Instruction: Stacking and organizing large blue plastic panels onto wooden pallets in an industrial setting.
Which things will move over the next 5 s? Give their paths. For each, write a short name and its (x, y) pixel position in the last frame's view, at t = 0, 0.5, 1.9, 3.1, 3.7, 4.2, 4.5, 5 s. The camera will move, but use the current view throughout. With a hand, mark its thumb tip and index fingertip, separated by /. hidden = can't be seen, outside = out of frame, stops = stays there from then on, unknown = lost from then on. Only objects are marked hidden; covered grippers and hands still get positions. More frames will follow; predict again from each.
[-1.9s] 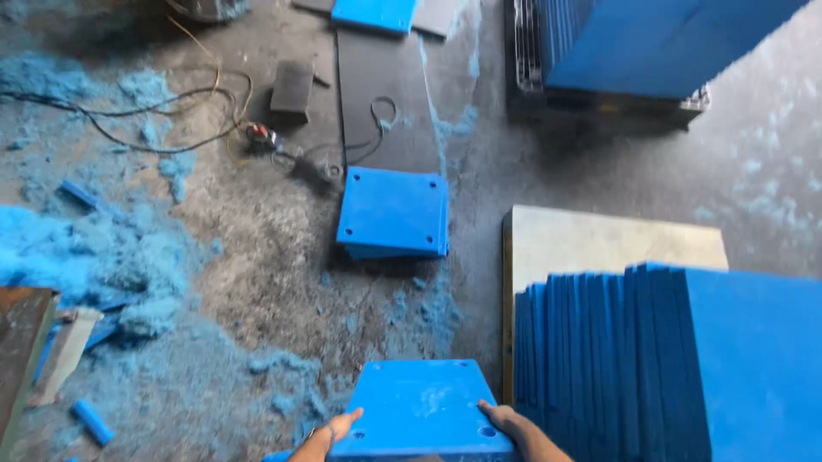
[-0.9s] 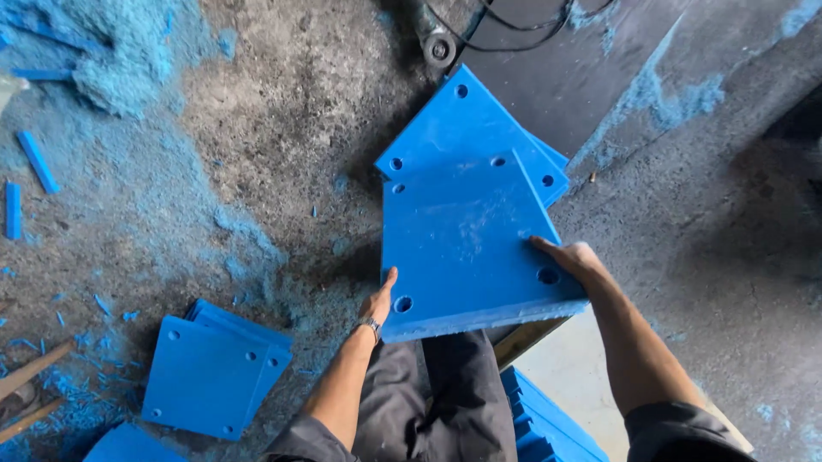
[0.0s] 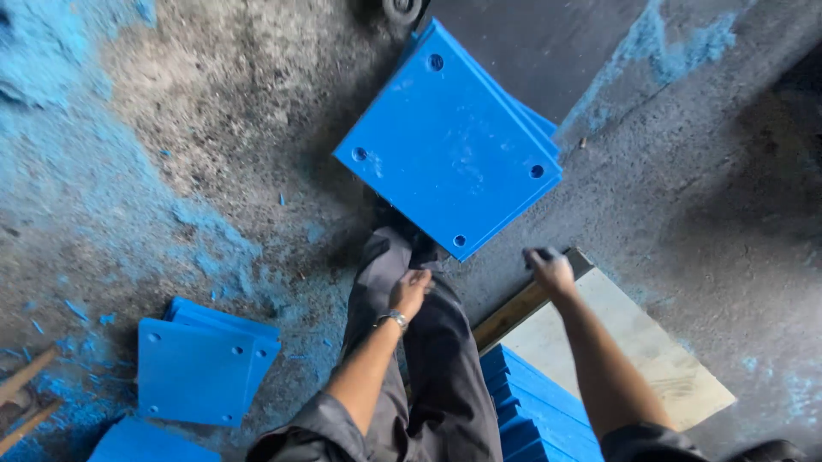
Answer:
left hand: (426, 275)/(428, 279) (275, 290)/(272, 294) outside outside outside outside outside outside
right hand: (526, 253)/(526, 260) (517, 447)/(507, 436) outside outside outside outside outside outside

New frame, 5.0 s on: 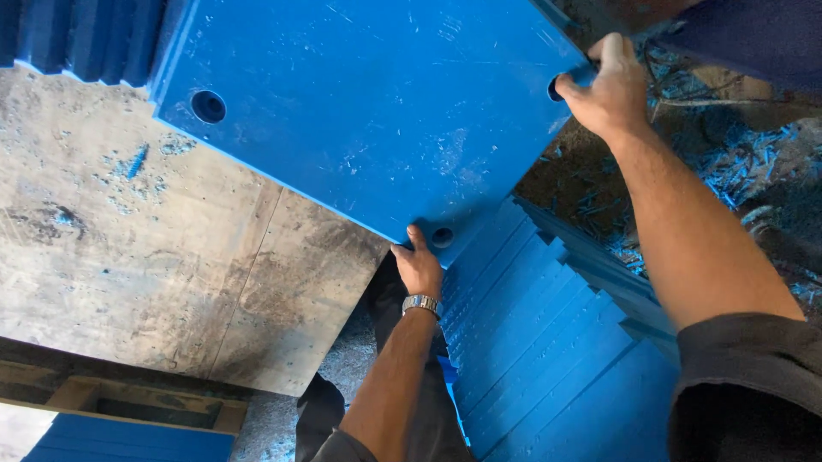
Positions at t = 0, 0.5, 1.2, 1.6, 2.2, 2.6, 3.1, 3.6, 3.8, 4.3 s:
blue four-hole plastic panels: (379, 96) (350, 137) (256, 375) outside outside outside outside outside outside outside
left hand: (413, 225)/(400, 235) (332, 249)/(332, 244) (226, 397)/(268, 391) outside outside outside outside outside outside outside
right hand: (560, 79)/(593, 55) (530, 132)/(538, 141) (424, 315)/(452, 290) (338, 362)/(369, 348) outside outside outside outside outside outside

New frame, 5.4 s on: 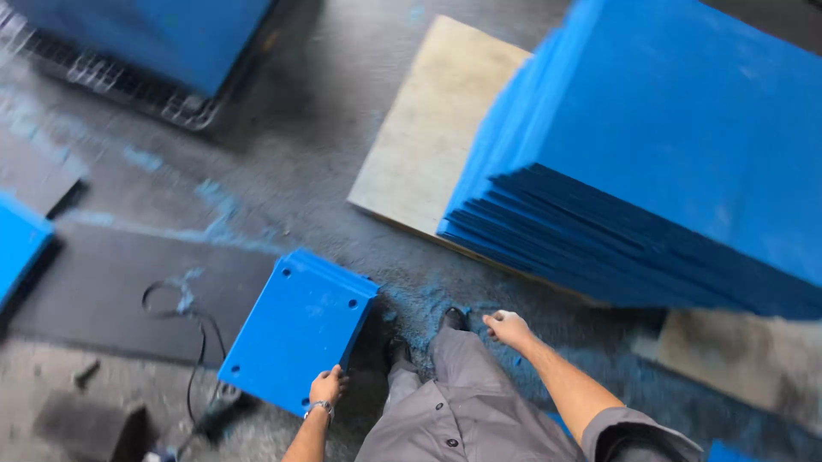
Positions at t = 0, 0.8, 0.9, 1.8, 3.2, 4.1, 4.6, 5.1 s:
left hand: (339, 363)/(344, 371) (585, 333)/(574, 337) (633, 354)/(616, 353) (798, 305)/(781, 309) outside outside outside unknown
right hand: (484, 315)/(487, 324) outside outside (783, 415)/(765, 418) outside outside outside outside

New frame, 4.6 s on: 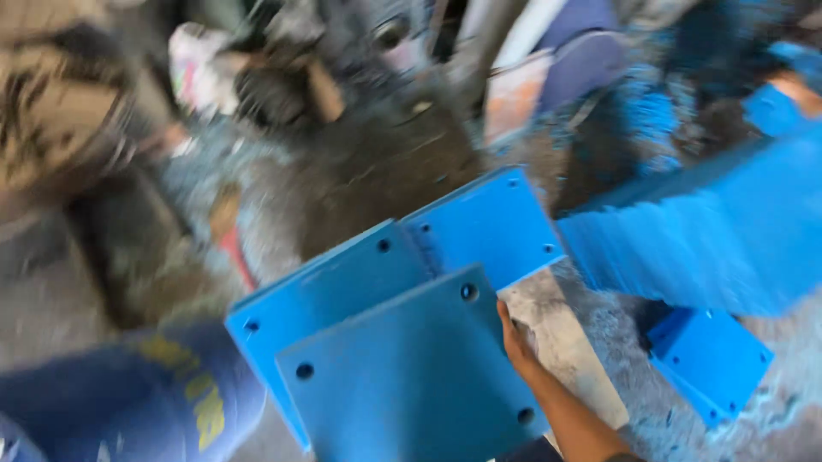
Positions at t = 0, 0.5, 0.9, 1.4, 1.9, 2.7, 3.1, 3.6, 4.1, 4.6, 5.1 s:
blue four-hole plastic panel: (411, 379) (626, 446) outside outside outside outside outside outside outside outside hidden
right hand: (503, 308)/(506, 336) outside outside outside outside outside outside outside outside outside outside

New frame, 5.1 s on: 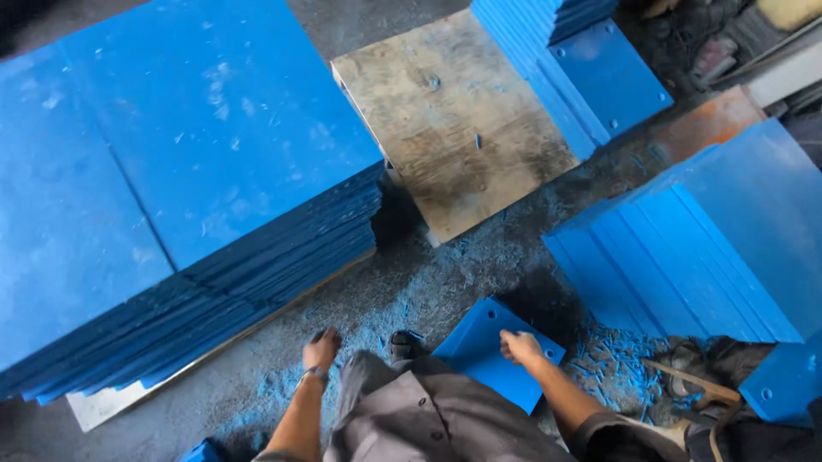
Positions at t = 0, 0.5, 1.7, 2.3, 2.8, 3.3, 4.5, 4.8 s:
left hand: (331, 333)/(336, 341) (442, 203)/(436, 210) outside outside outside outside unknown
right hand: (497, 333)/(499, 345) (504, 263)/(499, 275) outside outside outside outside outside/(658, 4) (706, 34)/(677, 63)

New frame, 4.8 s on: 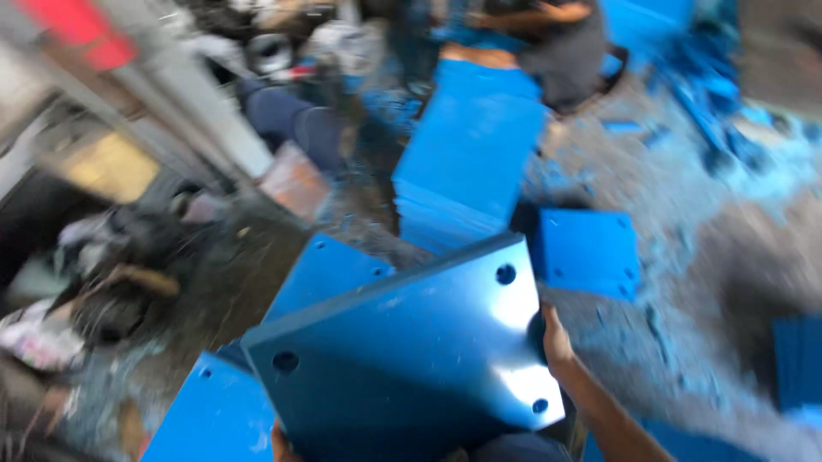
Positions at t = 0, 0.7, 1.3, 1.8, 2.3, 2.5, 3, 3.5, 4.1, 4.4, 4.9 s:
blue four-hole plastic panel: (405, 366) (692, 377) (794, 393) outside outside outside outside outside outside outside hidden
left hand: (274, 445)/(284, 428) (623, 285)/(617, 288) (770, 297)/(756, 302) outside outside outside outside outside outside outside outside
right hand: (548, 309)/(541, 314) outside outside outside outside outside outside outside (814, 461)/(803, 449) (746, 415)/(743, 406) (666, 409)/(672, 403)

